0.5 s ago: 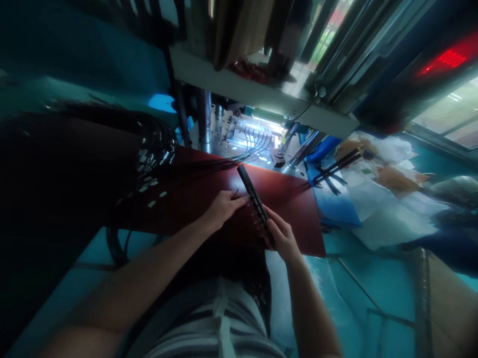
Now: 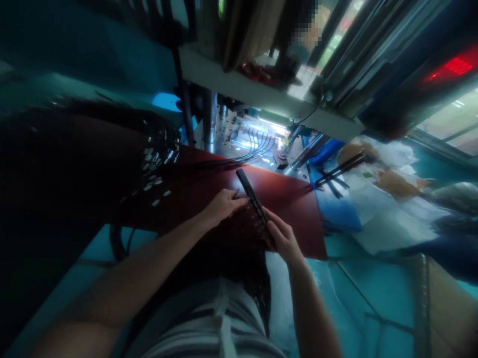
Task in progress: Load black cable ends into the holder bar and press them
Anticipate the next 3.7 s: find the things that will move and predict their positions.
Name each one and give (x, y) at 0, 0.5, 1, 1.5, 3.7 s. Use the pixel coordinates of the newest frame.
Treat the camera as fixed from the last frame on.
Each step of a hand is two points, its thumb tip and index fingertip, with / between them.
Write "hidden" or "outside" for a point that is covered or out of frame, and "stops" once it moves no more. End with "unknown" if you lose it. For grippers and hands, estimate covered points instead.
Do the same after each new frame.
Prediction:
bunch of black cables: (233, 161) (233, 161) (233, 161) (233, 161) (247, 161)
left hand: (252, 199)/(243, 208) (235, 179)/(235, 189) (246, 194)/(242, 199) (246, 188)/(242, 197) (250, 174)/(250, 173)
right hand: (267, 221)/(261, 209) (269, 220)/(263, 208) (268, 222)/(261, 209) (264, 220)/(259, 208) (292, 125)/(286, 126)

